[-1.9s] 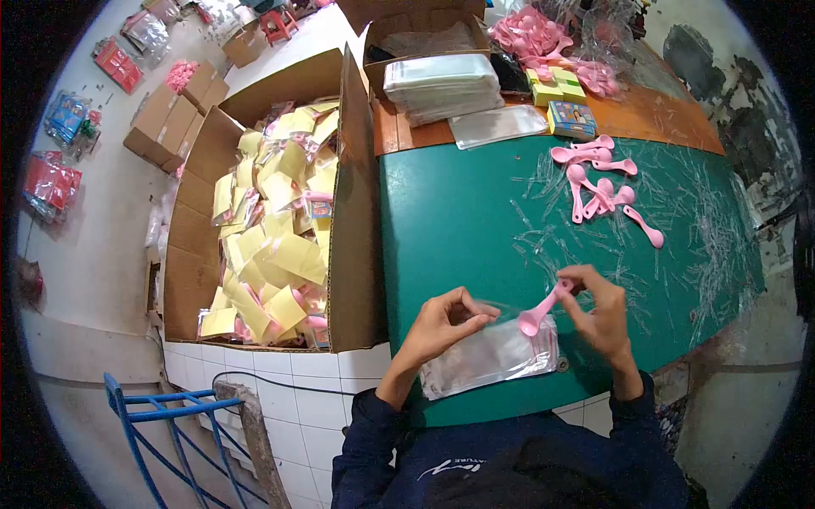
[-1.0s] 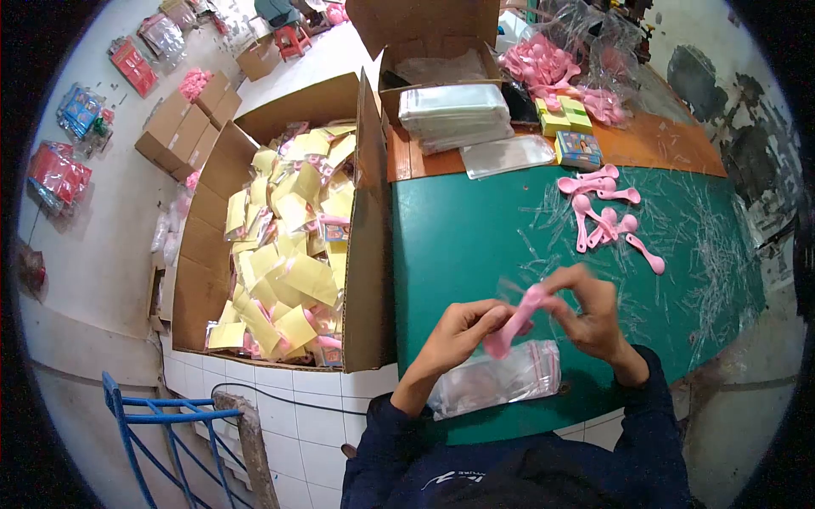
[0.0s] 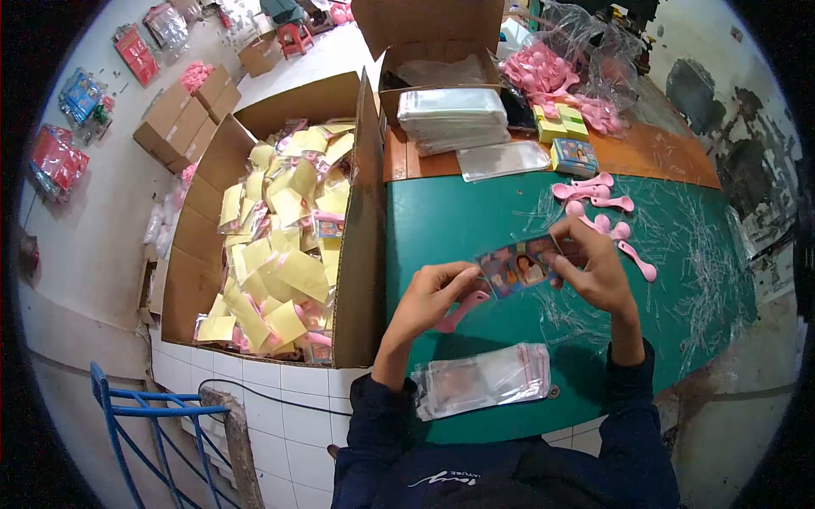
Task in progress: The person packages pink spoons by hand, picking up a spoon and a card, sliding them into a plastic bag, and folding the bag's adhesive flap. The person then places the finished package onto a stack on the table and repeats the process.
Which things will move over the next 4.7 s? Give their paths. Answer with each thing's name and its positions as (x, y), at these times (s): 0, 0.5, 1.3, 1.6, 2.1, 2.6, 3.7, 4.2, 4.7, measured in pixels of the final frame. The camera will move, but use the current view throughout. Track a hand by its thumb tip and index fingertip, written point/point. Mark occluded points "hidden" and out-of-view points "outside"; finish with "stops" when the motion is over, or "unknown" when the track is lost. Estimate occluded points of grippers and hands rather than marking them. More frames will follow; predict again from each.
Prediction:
pink plastic spoon: (461, 312) (495, 322) (493, 260) (490, 270) (485, 285) (480, 298) stops
picture card with yellow back: (520, 266) (507, 299) (484, 247) (463, 257) (463, 268) stops
clear plastic bag: (481, 299) (502, 309) (503, 260) (465, 270) (463, 277) (467, 286) (460, 274) stops
left hand: (472, 271)/(481, 282) (503, 300)/(495, 255) (450, 289)/(435, 261) (457, 310)/(443, 280) (454, 317)/(442, 282) (460, 316)/(474, 303) (456, 312)/(451, 311) (454, 310)/(445, 302) (456, 312)/(445, 284)
right hand: (548, 257)/(551, 244) (518, 305)/(515, 292) (507, 263)/(510, 246) (482, 325)/(477, 306) (463, 343)/(463, 332) (590, 245)/(590, 224) (486, 294)/(487, 290) (486, 289)/(492, 287) (490, 289)/(488, 276)

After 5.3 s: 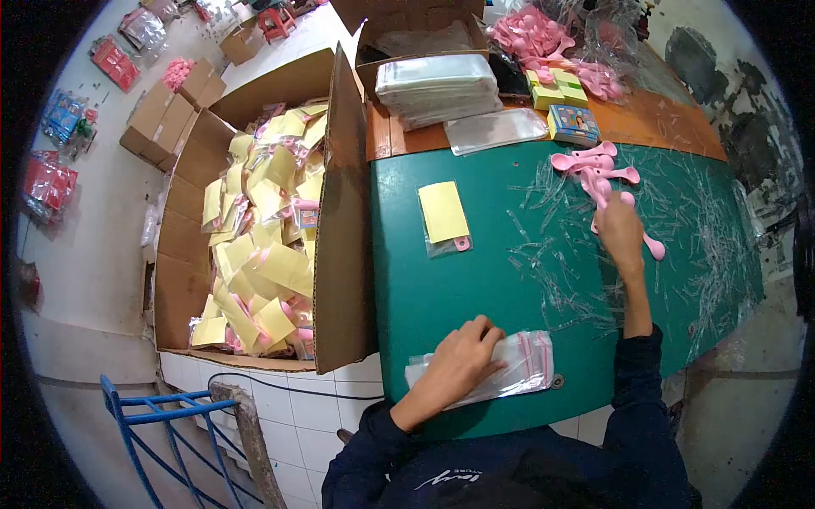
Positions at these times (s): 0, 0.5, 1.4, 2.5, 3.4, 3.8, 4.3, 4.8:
pink plastic spoon: (596, 221) (561, 289) (498, 314) (463, 333) (488, 334) (496, 287) (486, 303) (478, 316)
picture card with yellow back: hidden hidden hidden (526, 260) (501, 315) (490, 275) (463, 279) (461, 280)
clear plastic bag: (499, 365) (501, 345) (501, 317) (488, 318) (498, 323) (508, 289) (467, 291) (465, 297)
left hand: (502, 358)/(499, 338) (492, 336)/(495, 327) (486, 310)/(493, 287) (468, 285)/(488, 288) (458, 331)/(450, 286) (460, 314)/(438, 275) (463, 346)/(447, 304) (451, 334)/(441, 301)
right hand: (599, 211)/(611, 202) (584, 243)/(582, 235) (519, 282)/(524, 261) (557, 248)/(559, 229) (525, 319)/(536, 309) (517, 304)/(521, 281) (480, 360)/(478, 342) (539, 350)/(538, 337)

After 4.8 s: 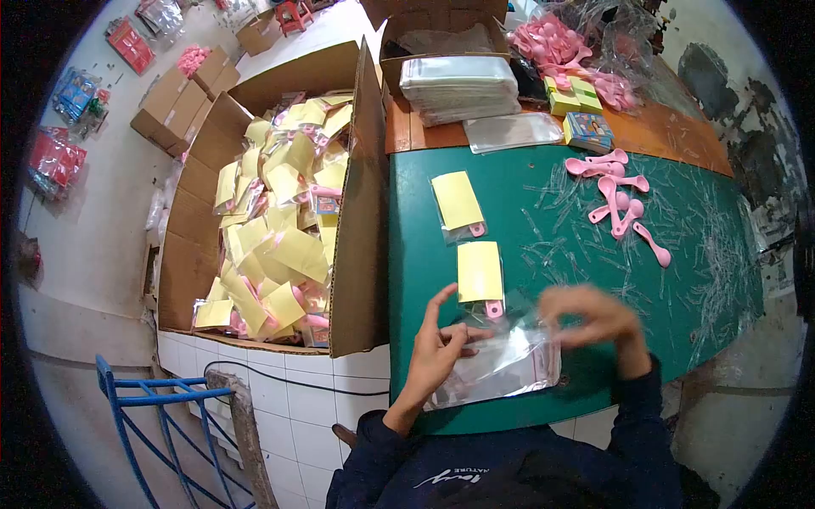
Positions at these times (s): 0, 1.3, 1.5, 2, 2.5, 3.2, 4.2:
pink plastic spoon: (494, 307) (504, 320) (505, 319) (504, 322) (499, 214) stops
pink plastic spoon: (653, 246) (653, 246) (653, 246) (653, 246) (642, 234) (483, 273) (536, 262)
picture card with yellow back: (479, 271) (482, 285) (481, 286) (481, 286) (486, 183) stops
clear plastic bag: (481, 288) (483, 291) (483, 290) (482, 292) (487, 190) stops
left hand: (465, 325)/(456, 292) (475, 329)/(471, 329) (473, 327)/(467, 321) (471, 324)/(466, 307) (488, 276)/(482, 247) (503, 319)/(504, 299) (498, 310)/(490, 278)
right hand: (553, 342)/(552, 329) (513, 312)/(515, 312) (513, 310)/(516, 306) (512, 314)/(508, 296) (644, 240)/(647, 225) (561, 296)/(561, 277) (575, 245)/(575, 231)

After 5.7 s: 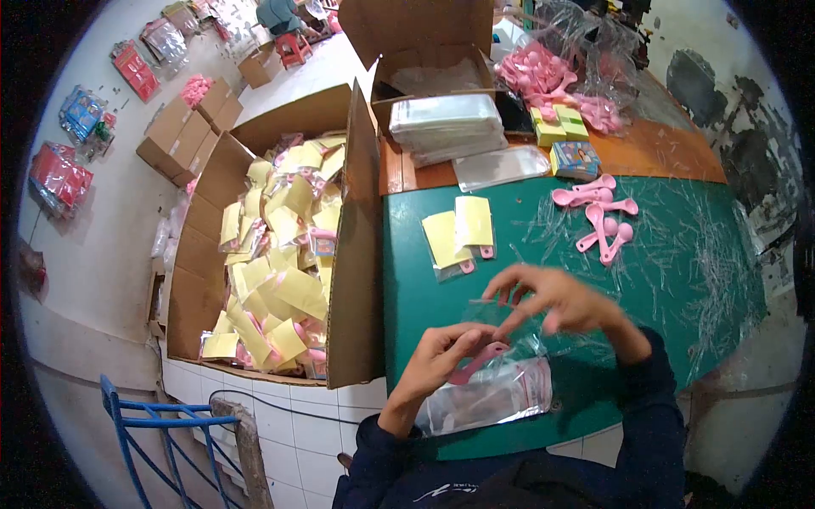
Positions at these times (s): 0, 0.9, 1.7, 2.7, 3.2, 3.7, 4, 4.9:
pink plastic spoon: (478, 363) (468, 364) (490, 360) (483, 361) (485, 345) (485, 351) (471, 368) (479, 371)
picture card with yellow back: hidden (520, 308) (494, 348) (490, 353) (474, 339) (478, 316) (474, 330) (481, 337)
clear plastic bag: (490, 333) (491, 347) (500, 352) (510, 346) (490, 335) (476, 331) (468, 344) (478, 347)
left hand: (479, 330)/(497, 335) (475, 329)/(486, 334) (467, 360)/(471, 333) (471, 358)/(476, 342) (451, 349)/(457, 329) (448, 374)/(438, 346) (433, 385)/(431, 358) (465, 388)/(455, 342)
right hand: (539, 337)/(510, 326) (542, 305)/(540, 287) (522, 346)/(533, 342) (517, 371)/(501, 356) (676, 239)/(690, 221) (495, 381)/(492, 347) (475, 402)/(475, 379) (478, 420)/(479, 407)

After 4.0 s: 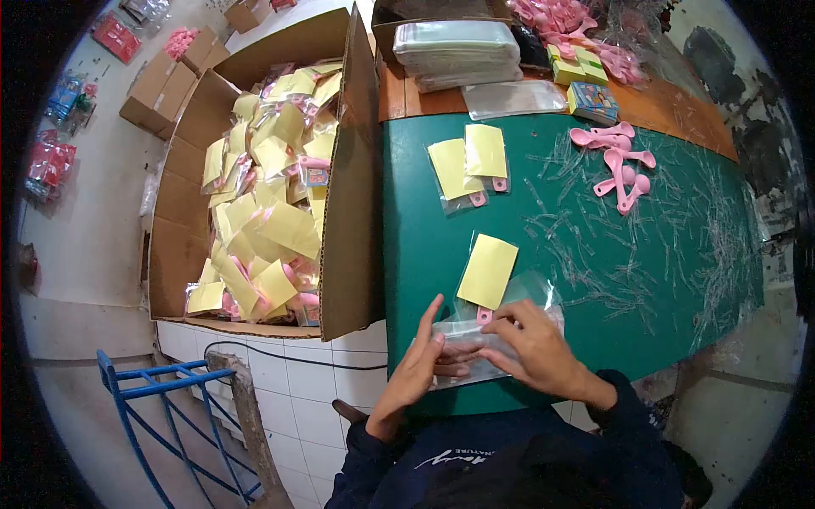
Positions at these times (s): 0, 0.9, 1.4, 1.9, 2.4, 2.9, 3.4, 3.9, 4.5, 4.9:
pink plastic spoon: (484, 314) (493, 319) (498, 322) (492, 336) (496, 337) (511, 332) (511, 335) (516, 331) stops
picture card with yellow back: (488, 271) (495, 280) (499, 279) (490, 293) (491, 295) (495, 292) (495, 293) (496, 289) (494, 292) (497, 285)
clear plastic bag: (483, 288) (494, 291) (494, 300) (487, 318) (488, 320) (497, 315) (497, 312) (497, 302) (495, 299) (499, 295)
left hand: (441, 334)/(437, 301) (476, 337)/(465, 284) (473, 329)/(461, 279) (465, 350)/(462, 303) (462, 352)/(462, 302) (475, 358)/(479, 338) (485, 370)/(476, 356) (486, 355)/(480, 345) (479, 340)/(472, 327) (489, 332)/(480, 291)
right hand: (488, 354)/(489, 328) (491, 375)/(493, 361) (650, 247)/(652, 223) (509, 355)/(506, 336) (503, 366)/(501, 351) (519, 353)/(524, 340) (521, 353)/(526, 340) (524, 343)/(531, 335) (522, 322)/(529, 316) (562, 305)/(558, 287)

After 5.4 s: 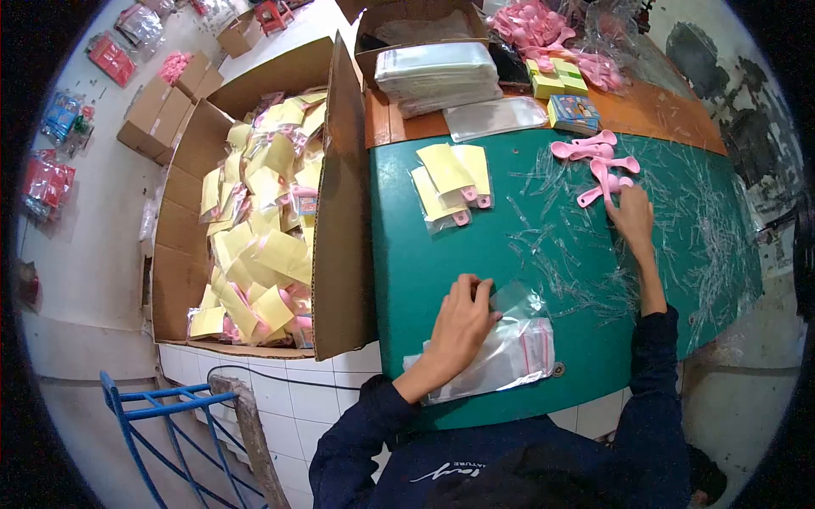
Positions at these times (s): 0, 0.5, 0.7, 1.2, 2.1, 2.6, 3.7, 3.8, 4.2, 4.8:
pink plastic spoon: (604, 182) (649, 171) (654, 181) (591, 243) (516, 313) (461, 348) (480, 342) (489, 344) (504, 327) (524, 308)
picture card with yellow back: hidden hidden hidden hidden hidden (571, 110) (524, 298) (518, 309) (506, 309) (486, 274)
clear plastic bag: (503, 312) (504, 304) (500, 303) (514, 312) (512, 306) (475, 316) (499, 321) (505, 325) (514, 312) (500, 288)
left hand: (498, 311)/(492, 284) (505, 314)/(498, 303) (498, 304)/(491, 294) (507, 320)/(504, 302) (501, 305)/(517, 311) (455, 307)/(478, 308) (487, 307)/(500, 291) (495, 311)/(502, 282) (470, 334)/(468, 281) (465, 324)/(442, 281)
right hand: (610, 201)/(618, 195) (667, 166)/(670, 161) (671, 174)/(680, 170) (611, 222)/(619, 209) (547, 295)/(541, 280) (577, 101)/(586, 102) (540, 301)/(538, 279) (530, 320)/(527, 299) (540, 302)/(552, 293) (519, 316)/(522, 294)

